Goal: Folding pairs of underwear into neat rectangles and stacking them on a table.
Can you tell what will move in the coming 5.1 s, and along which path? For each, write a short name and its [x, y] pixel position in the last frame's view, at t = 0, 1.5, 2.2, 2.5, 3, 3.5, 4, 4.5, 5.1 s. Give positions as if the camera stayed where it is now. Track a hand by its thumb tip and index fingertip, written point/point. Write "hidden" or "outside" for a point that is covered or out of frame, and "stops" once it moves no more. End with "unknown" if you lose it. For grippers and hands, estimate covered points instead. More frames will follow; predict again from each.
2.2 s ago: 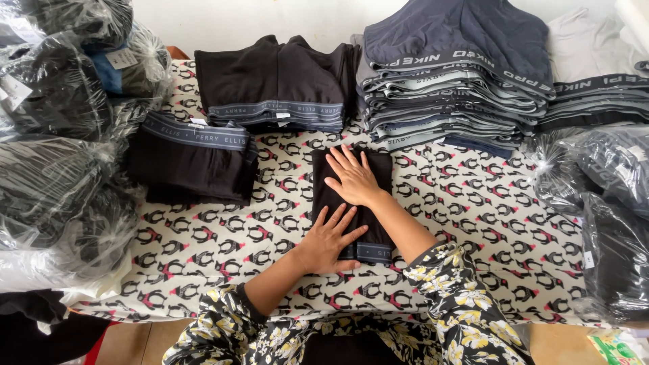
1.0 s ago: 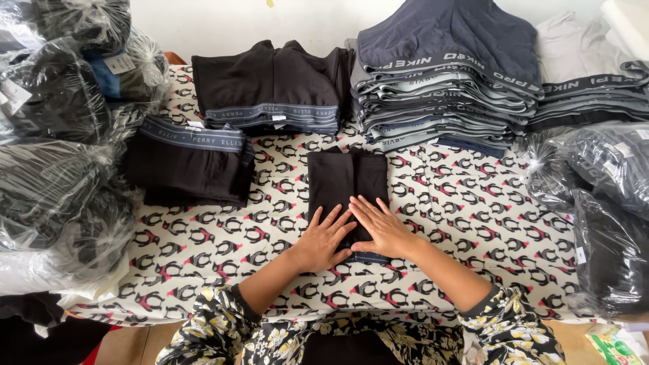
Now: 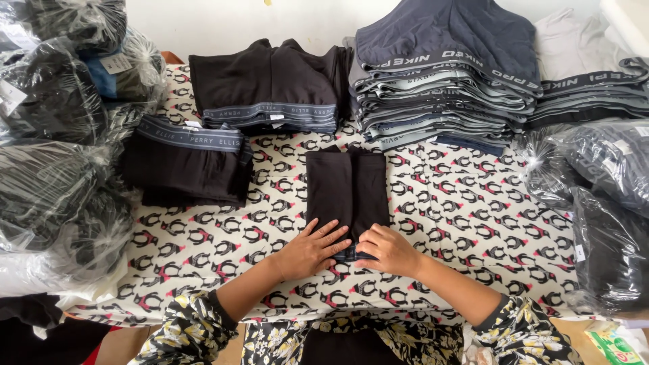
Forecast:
black boxer briefs with gray-blue waistband and white tag: [347, 205] [346, 205] [346, 203] [345, 201] [346, 206] [346, 199] [345, 191] stops
left hand: [336, 262]/[352, 241] [322, 269]/[335, 252] [323, 255]/[333, 247] [323, 237]/[329, 239] [322, 219]/[324, 233] [317, 186]/[314, 181] [312, 178]/[308, 178] [313, 184]/[311, 181] [306, 176]/[304, 180]
right hand: [353, 265]/[359, 252] [357, 260]/[359, 248] [356, 267]/[360, 247] [365, 253]/[365, 245] [381, 231]/[368, 232] [364, 207]/[363, 190] [366, 172]/[374, 159] [369, 174]/[375, 158] [372, 170]/[381, 158]

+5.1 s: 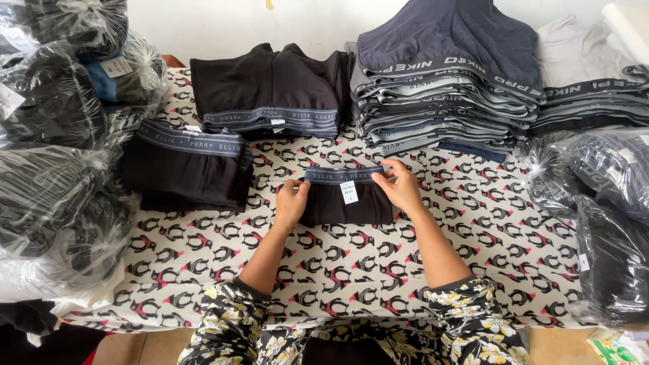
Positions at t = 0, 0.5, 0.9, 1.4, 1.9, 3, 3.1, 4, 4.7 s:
left hand: [307, 182]/[304, 186] [305, 181]/[303, 182] [309, 193]/[304, 201] [309, 192]/[300, 196] [305, 182]/[303, 184] [350, 214]/[335, 183] [348, 214]/[334, 182] [320, 200]/[321, 186] [318, 232]/[319, 206]
right hand: [373, 177]/[382, 165] [378, 178]/[383, 162] [381, 195]/[392, 202] [380, 192]/[387, 197] [376, 177]/[382, 173] [346, 210]/[359, 176] [346, 209]/[358, 174] [354, 208]/[360, 172] [358, 226]/[361, 184]

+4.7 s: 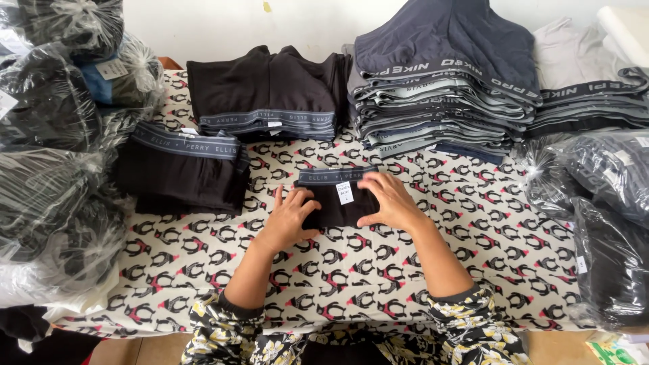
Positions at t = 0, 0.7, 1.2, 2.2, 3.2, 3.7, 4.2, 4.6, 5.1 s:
left hand: [315, 235]/[317, 209] [311, 226]/[302, 220] [332, 224]/[335, 203] [334, 225]/[335, 199] [335, 225]/[335, 198] [317, 182]/[314, 164] [309, 175]/[310, 172] [310, 175]/[309, 173] [310, 175]/[305, 170]
right hand: [356, 228]/[358, 187] [367, 223]/[372, 216] [348, 207]/[344, 190] [344, 208]/[343, 209] [358, 173]/[364, 170] [359, 171]/[360, 170] [359, 169]/[362, 163] [353, 188]/[350, 176] [352, 192]/[355, 171]

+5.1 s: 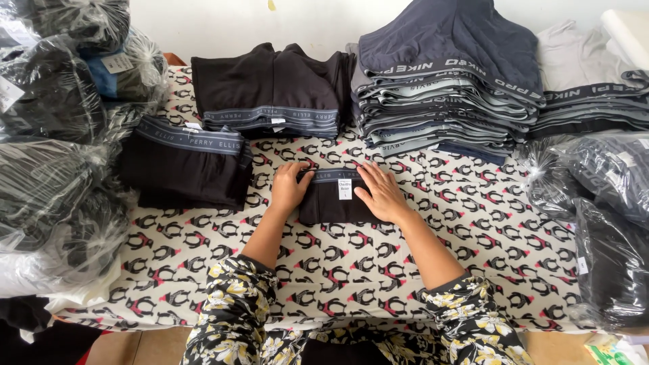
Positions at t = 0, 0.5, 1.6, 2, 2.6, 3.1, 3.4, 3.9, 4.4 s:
left hand: [312, 173]/[307, 167] [319, 199]/[320, 186] [322, 232]/[327, 196] [306, 219]/[323, 197] [307, 190]/[295, 186] [305, 187]/[298, 191] [302, 188]/[296, 183] [318, 197]/[306, 185] [305, 194]/[308, 183]
right hand: [354, 189]/[357, 169] [354, 190]/[357, 170] [363, 206]/[370, 174] [374, 218]/[365, 190] [378, 182]/[385, 168] [375, 173]/[378, 164] [373, 175]/[377, 168] [369, 182]/[369, 174] [371, 181]/[387, 186]

